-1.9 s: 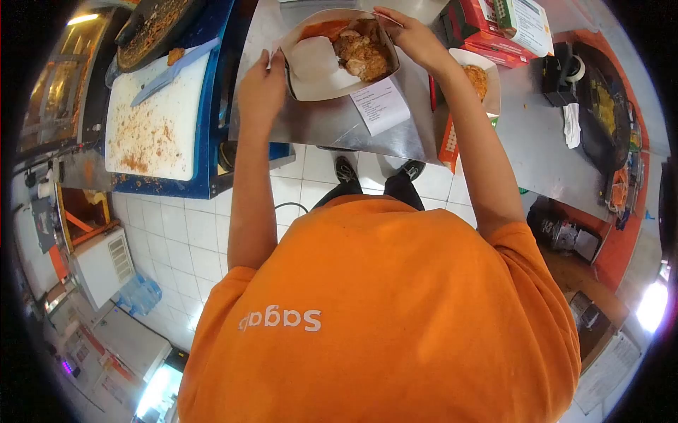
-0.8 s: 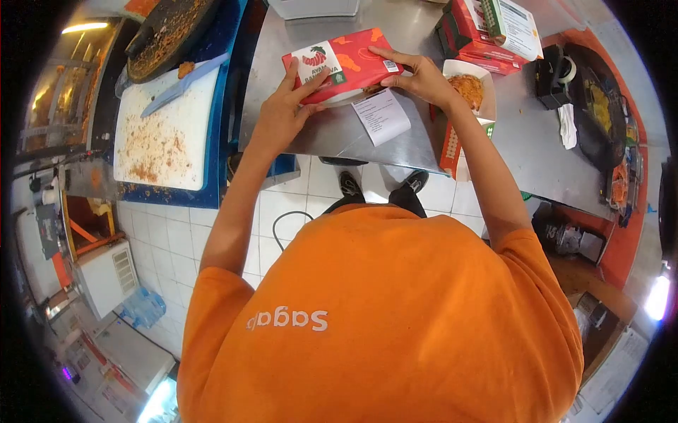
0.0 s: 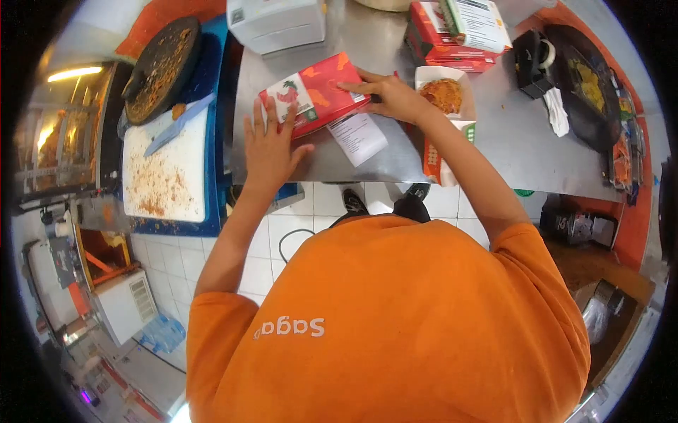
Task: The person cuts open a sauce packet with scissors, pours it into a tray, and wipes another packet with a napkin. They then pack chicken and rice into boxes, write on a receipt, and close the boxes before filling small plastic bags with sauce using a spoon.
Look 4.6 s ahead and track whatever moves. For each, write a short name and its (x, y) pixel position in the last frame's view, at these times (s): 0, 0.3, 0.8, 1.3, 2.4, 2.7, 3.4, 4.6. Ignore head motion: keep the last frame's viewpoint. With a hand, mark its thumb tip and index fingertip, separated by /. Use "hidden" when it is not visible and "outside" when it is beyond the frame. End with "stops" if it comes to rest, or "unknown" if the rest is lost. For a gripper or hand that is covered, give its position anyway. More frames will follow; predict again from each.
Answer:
red printed meal box: (315, 95) (331, 85) (335, 82) (328, 82) (331, 80) (328, 80) (322, 84) (325, 103)
white paper receipt: (358, 137) (358, 137) (358, 137) (358, 137) (358, 137) (358, 137) (355, 140) (321, 111)
left hand: (311, 143)/(304, 101) (325, 121)/(325, 76) (327, 115)/(328, 76) (333, 114)/(325, 76) (333, 113)/(325, 75) (335, 111)/(323, 74) (328, 119)/(295, 75) (329, 125)/(319, 95)
right hand: (359, 115)/(338, 86) (429, 74)/(430, 53) (555, 82)/(557, 84) (542, 104)/(539, 105) (550, 98)/(552, 101) (555, 108)/(556, 108) (338, 111)/(346, 75) (434, 94)/(439, 59)

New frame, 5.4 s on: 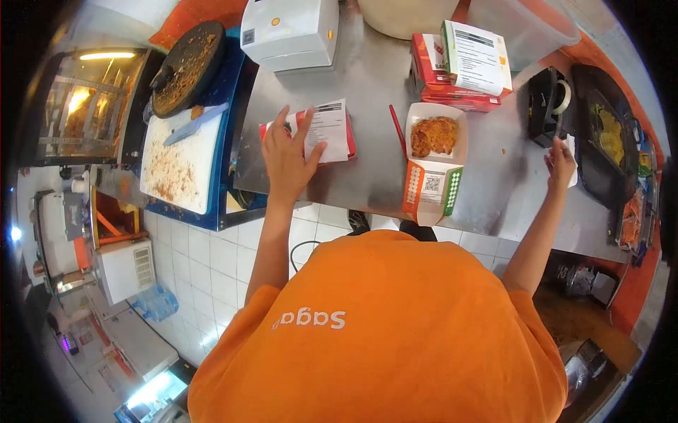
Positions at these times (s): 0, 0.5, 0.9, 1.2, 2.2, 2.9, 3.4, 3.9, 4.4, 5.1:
red printed meal box: (309, 135) (304, 136) (299, 128) (305, 123) (516, 276) (550, 375) stops
white paper receipt: (326, 132) (324, 133) (316, 121) (314, 124) (513, 292) (550, 385) hidden hidden hidden (550, 383)
small white, orange and green box of fried chicken: (434, 162) (434, 162) (434, 162) (434, 162) (434, 162) (434, 162) (434, 162) (389, 204) (316, 121) (351, 121)
left hand: (324, 144)/(309, 116) (332, 159)/(307, 122) (327, 160)/(303, 123) (326, 162)/(302, 123) (489, 306)/(522, 283) (471, 298)/(475, 279) (436, 215)/(408, 192) (403, 147)/(399, 139) (326, 94)/(329, 92) (594, 160)/(581, 132)
right hand: (556, 139)/(557, 139) (550, 150)/(550, 156) (307, 157)/(316, 146) (311, 154)/(332, 126) (517, 307)/(546, 270) (544, 387)/(539, 387) (512, 311)/(508, 307) (485, 293)/(485, 288) (451, 262)/(453, 256) (483, 296)/(483, 292)

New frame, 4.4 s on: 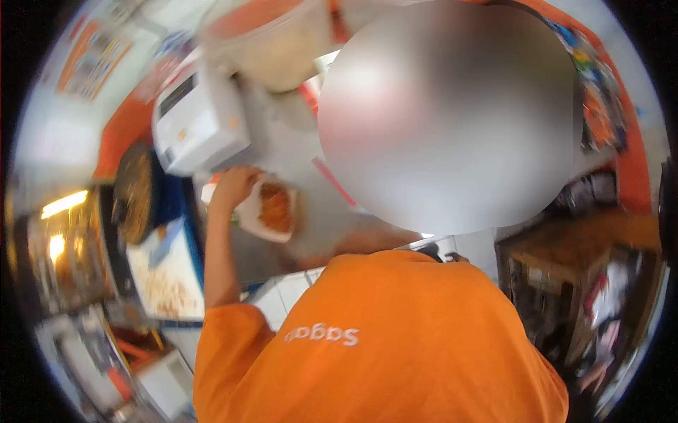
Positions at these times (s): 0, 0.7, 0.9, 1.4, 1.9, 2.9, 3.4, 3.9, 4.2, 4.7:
small white, orange and green box of fried chicken: (260, 205) (287, 193) (296, 189) (296, 189) (296, 189) hidden hidden hidden hidden hidden
left hand: (256, 178)/(258, 173) (515, 126)/(490, 100) (600, 173)/(593, 158) (609, 166)/(606, 162) (578, 67)/(577, 66) (631, 133)/(630, 133) (625, 129)/(623, 126) (634, 125)/(634, 125) (631, 123)/(630, 122) (634, 142)/(629, 135)
right hand: (446, 257)/(445, 250) (493, 269)/(491, 265) (534, 267)/(534, 258) (573, 215)/(570, 214) (600, 202)/(598, 199) (638, 132)/(638, 128) (637, 133)/(634, 134) (635, 126)/(636, 123) (635, 131)/(636, 127) (634, 140)/(632, 136)

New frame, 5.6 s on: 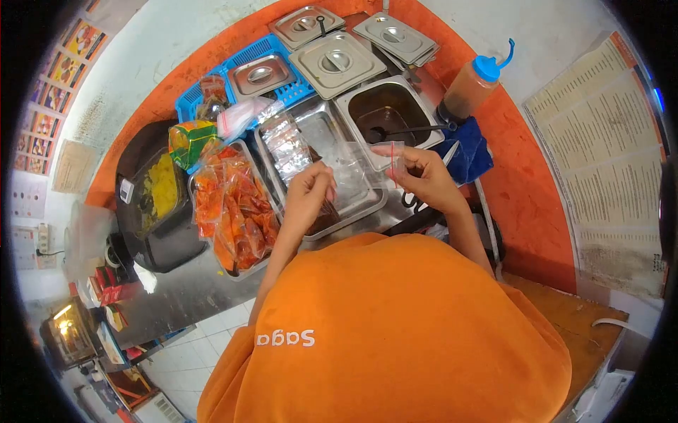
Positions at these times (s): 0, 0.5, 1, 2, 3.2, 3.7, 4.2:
small clear zip bag: (363, 163) (363, 189) (326, 184) (296, 146) (362, 95) (352, 94) (286, 109)
black long-handled sauce spoon: (405, 131) (405, 131) (386, 130) (393, 128) (418, 91) (416, 95) (389, 133)
left hand: (333, 176)/(333, 174) (371, 200)/(364, 169) (307, 177)/(321, 159) (302, 157)/(275, 118) (374, 103)/(343, 62) (360, 100)/(327, 63) (302, 107)/(262, 84)
right hand: (386, 177)/(373, 154) (424, 148)/(426, 140) (396, 123)/(396, 124) (429, 143)/(418, 139) (487, 124)/(468, 112) (482, 130)/(463, 120) (410, 133)/(402, 132)

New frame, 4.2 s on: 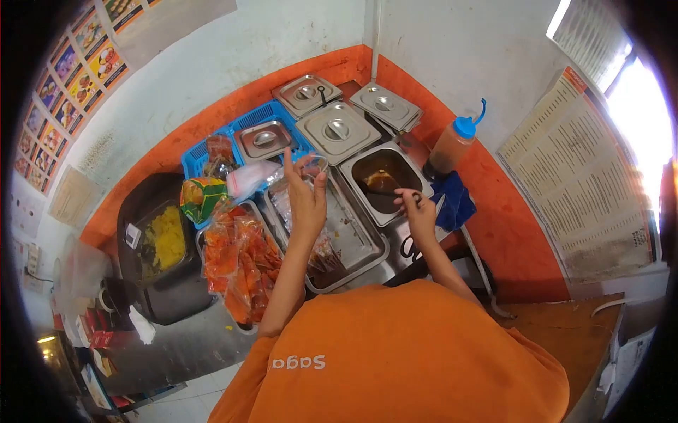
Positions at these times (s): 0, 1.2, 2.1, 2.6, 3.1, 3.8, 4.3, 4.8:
small clear zip bag: (310, 172) (362, 165) (286, 296) (257, 325) (261, 336) (266, 343) (287, 302) (307, 271)
black long-handled sauce spoon: (390, 192) (423, 159) hidden hidden (408, 186) stops
left hand: (325, 171)/(287, 149) (371, 170)/(341, 138) (268, 316)/(267, 287) (239, 335)/(252, 333) (246, 336)/(253, 338) (261, 349)/(265, 348) (211, 358)/(161, 355) (292, 420)/(263, 407)
right hand: (407, 191)/(400, 191) (472, 183)/(458, 176) (293, 292)/(298, 286) (264, 322)/(270, 319) (277, 344)/(282, 339) (270, 359)/(277, 353) (293, 308)/(302, 300) (330, 280)/(331, 275)

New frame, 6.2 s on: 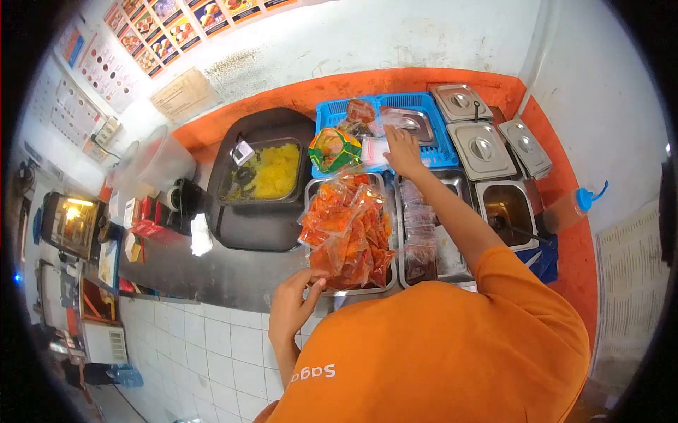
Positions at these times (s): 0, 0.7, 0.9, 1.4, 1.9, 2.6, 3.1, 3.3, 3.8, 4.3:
black long-handled sauce spoon: (519, 231) (519, 231) (519, 231) (519, 231) (519, 231) (519, 231) (519, 231) (519, 231) (525, 231) (510, 216)
small clear zip bag: (390, 126) (396, 146) (406, 213) (468, 252) (452, 257) (464, 238) (462, 259) (462, 272) (442, 242) (421, 243)
left hand: (323, 280)/(323, 275) (353, 250)/(354, 235) (397, 227)/(392, 210) (453, 255)/(454, 252) (452, 255)/(444, 254) (457, 238)/(448, 242) (469, 274)/(476, 244) (465, 284)/(472, 259) (450, 257)/(448, 230) (425, 251)/(429, 229)
right hand: (386, 153)/(385, 129) (406, 163)/(408, 156) (423, 223)/(421, 219) (481, 252)/(483, 248) (459, 257)/(468, 251) (476, 239)/(478, 242) (472, 265)/(462, 255) (474, 275)/(463, 264) (548, 240)/(545, 231) (521, 224)/(517, 222)

